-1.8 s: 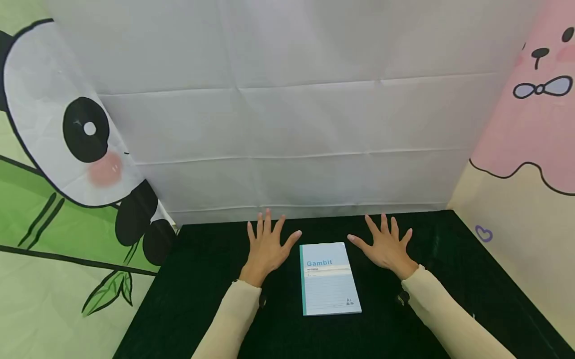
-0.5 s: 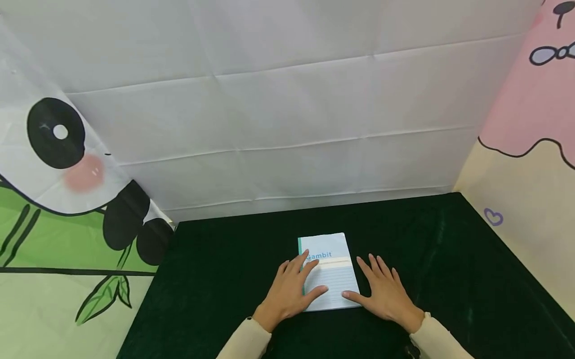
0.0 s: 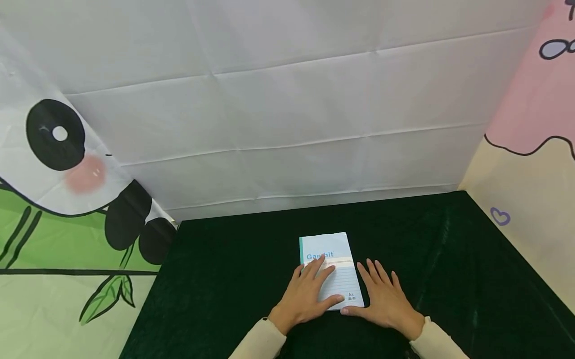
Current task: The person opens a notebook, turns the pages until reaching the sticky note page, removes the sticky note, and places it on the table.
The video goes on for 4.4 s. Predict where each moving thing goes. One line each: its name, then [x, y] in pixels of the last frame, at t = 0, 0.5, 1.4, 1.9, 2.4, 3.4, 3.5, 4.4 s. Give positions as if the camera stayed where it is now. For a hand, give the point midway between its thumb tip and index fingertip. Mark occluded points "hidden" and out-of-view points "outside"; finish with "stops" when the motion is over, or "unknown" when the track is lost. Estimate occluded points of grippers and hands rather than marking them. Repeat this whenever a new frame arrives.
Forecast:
left hand: [330, 279] [328, 285] [330, 288] [340, 293] [336, 292] [325, 272] [322, 269] [276, 272]

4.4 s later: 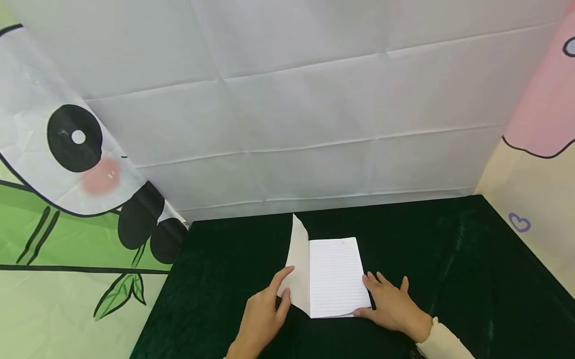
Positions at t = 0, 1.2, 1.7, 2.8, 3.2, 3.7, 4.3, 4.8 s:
light blue Gambit notebook: [327, 276] [312, 276] stops
left hand: [283, 278] [288, 301] [313, 301] [318, 301] [314, 292] [291, 288] [267, 296] [255, 303]

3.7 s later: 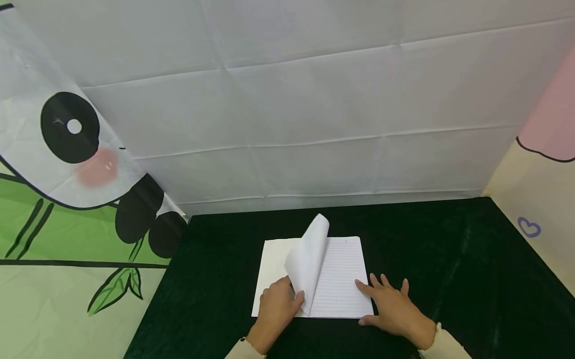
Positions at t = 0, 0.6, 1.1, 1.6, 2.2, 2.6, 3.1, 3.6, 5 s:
left hand: [290, 288] [265, 296] [254, 302] [277, 294] [321, 305] [329, 309] [327, 306] [321, 301] [265, 295]

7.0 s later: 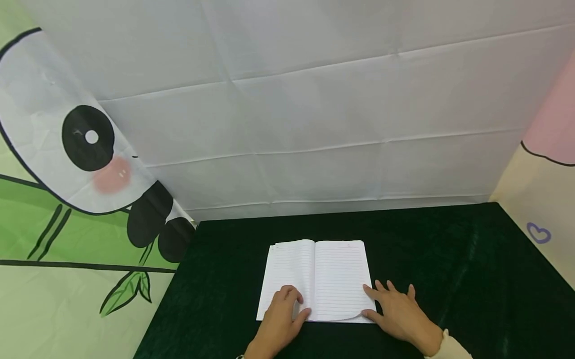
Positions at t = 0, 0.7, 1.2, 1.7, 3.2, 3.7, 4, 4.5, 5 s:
left hand: [298, 306] [319, 319] [320, 316] [324, 312] [260, 302] [255, 304] [254, 308] [278, 298] [285, 299]
right hand: [354, 301] [353, 298] [353, 300] [356, 303] [354, 307] [355, 306] [356, 307] [354, 305] [340, 289]

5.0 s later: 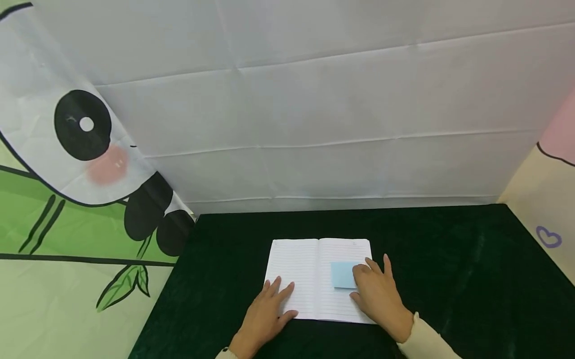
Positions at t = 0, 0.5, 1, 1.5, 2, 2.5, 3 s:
blue sticky note: [346, 275] [344, 270] [342, 264] [344, 267] [363, 262] [388, 263] [392, 277]
right hand: [344, 289] [331, 273] [341, 270] [344, 275] [357, 272] [380, 269] [384, 287]

